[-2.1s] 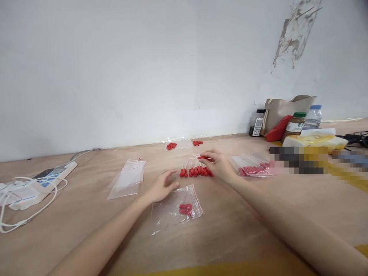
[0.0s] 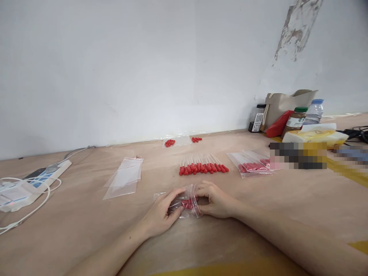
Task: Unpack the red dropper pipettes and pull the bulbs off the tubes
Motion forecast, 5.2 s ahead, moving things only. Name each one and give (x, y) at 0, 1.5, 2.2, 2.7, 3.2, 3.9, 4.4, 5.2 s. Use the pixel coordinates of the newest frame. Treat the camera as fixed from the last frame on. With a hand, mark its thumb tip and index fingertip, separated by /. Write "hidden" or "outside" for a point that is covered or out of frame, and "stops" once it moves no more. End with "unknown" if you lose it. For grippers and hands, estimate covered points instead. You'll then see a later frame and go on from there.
clear zip bag: (179, 204) (175, 209) (175, 216) (128, 177) (128, 175) (124, 181) stops
clear zip bag: (247, 163) (247, 163) (247, 163) (249, 163) (251, 149) (173, 216) (180, 214) (180, 213)
bunch of red-bulb dropper pipettes: (185, 204) (215, 151) (213, 162) hidden hidden hidden hidden hidden
bunch of red-bulb dropper pipettes: hidden hidden hidden (249, 167) (254, 153) (185, 209) stops
bunch of red-bulb dropper pipettes: hidden hidden hidden (247, 164) (253, 145) (185, 198) hidden hidden
left hand: (182, 208)/(187, 190) (190, 227)/(200, 204) (171, 202)/(170, 195) (123, 175)/(115, 170) (131, 174)/(126, 167) (178, 217)/(184, 194) (193, 199)/(204, 196) (197, 195)/(198, 198)
right hand: (193, 213)/(190, 207) (216, 153)/(214, 150) (213, 159)/(210, 159) (245, 173)/(244, 160) (254, 152)/(251, 146) (199, 208)/(192, 195) (204, 202)/(208, 205) (203, 201)/(205, 205)

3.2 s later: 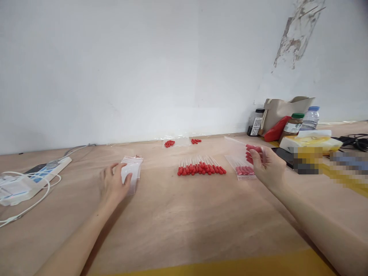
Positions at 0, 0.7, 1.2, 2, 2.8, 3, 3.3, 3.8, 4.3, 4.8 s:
clear zip bag: (246, 151) (172, 210) (178, 209) (177, 209) (176, 207) (174, 209) (179, 207) (179, 202) stops
bunch of red-bulb dropper pipettes: (251, 156) (182, 208) (183, 209) (183, 207) (184, 204) (182, 206) (184, 207) (184, 204) (184, 205) (200, 196)
bunch of red-bulb dropper pipettes: (250, 148) (182, 198) hidden hidden hidden hidden (182, 197) (184, 195) (183, 198) (183, 198)
left hand: (131, 173)/(126, 165) (175, 216)/(182, 194) (190, 198)/(201, 196) (194, 194)/(195, 198) (186, 188)/(189, 193) (183, 187)/(190, 193) (181, 205)/(187, 192) (179, 214)/(184, 191) (180, 217)/(185, 194) (178, 217)/(184, 198)
right hand: (251, 155)/(248, 149) (195, 207)/(189, 195) (201, 202)/(205, 205) (199, 201)/(202, 204) (201, 199)/(201, 204) (203, 199)/(197, 203) (198, 198)/(190, 200) (192, 207)/(189, 197) (191, 215)/(190, 204) (207, 202)/(207, 193)

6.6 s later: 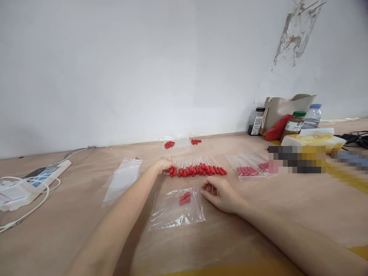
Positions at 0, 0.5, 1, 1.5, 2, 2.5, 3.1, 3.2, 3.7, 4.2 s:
bunch of red-bulb dropper pipettes: (182, 199) (182, 199) (182, 199) (184, 201) (190, 206) (203, 205) (212, 173) (200, 180) (171, 168) (175, 168)
left hand: (178, 164)/(177, 165) (177, 169)/(172, 169) (173, 169)/(170, 170) (183, 212)/(187, 191) (184, 217)/(190, 196) unknown
right hand: (204, 191)/(204, 191) (203, 196)/(198, 197) (202, 196)/(197, 197) (195, 200)/(191, 197) (197, 212)/(201, 203) (207, 210)/(206, 204) (217, 177)/(220, 174) (206, 188)/(207, 186) (202, 200)/(195, 193) (203, 194)/(202, 195)

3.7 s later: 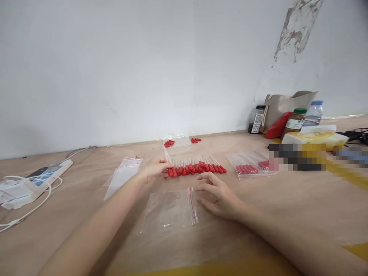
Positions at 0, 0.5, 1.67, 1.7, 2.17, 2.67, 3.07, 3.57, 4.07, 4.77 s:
clear zip bag: (171, 210) (171, 210) (171, 210) (171, 210) (168, 210) (128, 175) (129, 175) (122, 181) stops
clear zip bag: (243, 165) (243, 165) (243, 165) (243, 165) (242, 165) (240, 162) (241, 161) (242, 159) (215, 155) (178, 200)
bunch of red-bulb dropper pipettes: hidden hidden hidden hidden hidden hidden hidden hidden (225, 148) (185, 192)
bunch of red-bulb dropper pipettes: hidden hidden hidden hidden hidden hidden hidden hidden (226, 158) (185, 202)
left hand: (177, 166)/(175, 170) (180, 162)/(178, 164) (184, 202)/(190, 190) (183, 198)/(188, 186) (167, 191)/(161, 193) (122, 173)/(115, 172) (135, 171)/(131, 167) (164, 187)/(165, 186) (162, 180)/(165, 175) (179, 215)/(185, 189)
right hand: (201, 198)/(194, 191) (202, 192)/(201, 193) (205, 187)/(202, 187) (206, 184)/(204, 184) (250, 178)/(235, 163) (241, 165)/(235, 158) (240, 168)/(233, 159) (240, 165)/(234, 161) (224, 161)/(224, 153) (193, 196)/(191, 191)

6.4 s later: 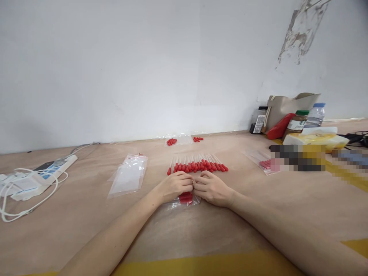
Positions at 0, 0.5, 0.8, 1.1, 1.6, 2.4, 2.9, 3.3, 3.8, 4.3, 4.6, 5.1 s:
bunch of red-bulb dropper pipettes: (185, 195) (183, 191) (184, 189) (185, 189) (193, 183) (190, 177) (165, 164) (168, 165) stops
bunch of red-bulb dropper pipettes: (184, 201) (182, 199) (183, 198) (184, 198) (184, 196) (184, 194) (184, 194) (184, 194) (184, 194) (184, 194) (184, 194) (192, 194)
left hand: (192, 188)/(193, 193) (184, 184)/(191, 181) (181, 201)/(183, 183) (182, 200)/(184, 184) (181, 199)/(183, 184) (190, 174)/(193, 178) (175, 160)/(172, 164) (175, 158)/(174, 160) (176, 162)/(167, 165) (170, 161)/(167, 164) (180, 199)/(185, 186) (184, 201)/(189, 187)
right hand: (196, 188)/(197, 195) (199, 190)/(194, 191) (192, 189)/(190, 186) (190, 194)/(188, 189) (197, 183)/(197, 180) (197, 188)/(190, 184) (200, 189)/(193, 185) (203, 188)/(196, 186) (203, 189)/(198, 189) (203, 189)/(200, 192) (194, 195)/(192, 193) (196, 201)/(193, 195)

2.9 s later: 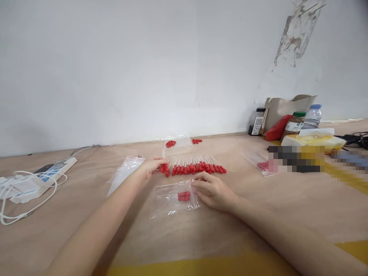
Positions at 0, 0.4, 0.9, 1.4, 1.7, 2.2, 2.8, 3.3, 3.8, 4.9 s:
clear zip bag: (174, 199) (175, 199) (174, 198) (174, 198) (177, 196) (178, 197) (178, 198) (177, 200) (175, 204) (130, 176)
bunch of red-bulb dropper pipettes: (181, 196) (181, 196) (181, 196) (181, 196) (182, 196) (189, 196) (214, 165) (218, 161) (212, 166) hidden
left hand: (173, 162)/(171, 166) (173, 160)/(173, 162) (175, 164)/(166, 167) (169, 163)/(166, 166) (178, 201)/(183, 188) (182, 204)/(187, 189) (178, 204)/(183, 190) (182, 201)/(188, 194) (173, 193)/(172, 187) (123, 177)/(119, 172)
right hand: (198, 191)/(190, 187) (201, 190)/(194, 188) (201, 191)/(196, 191) (201, 191)/(198, 194) (192, 197)/(190, 195) (194, 203)/(191, 197) (223, 160)/(217, 157) (222, 163)/(213, 159) (215, 169)/(207, 164) (253, 157)/(251, 162)

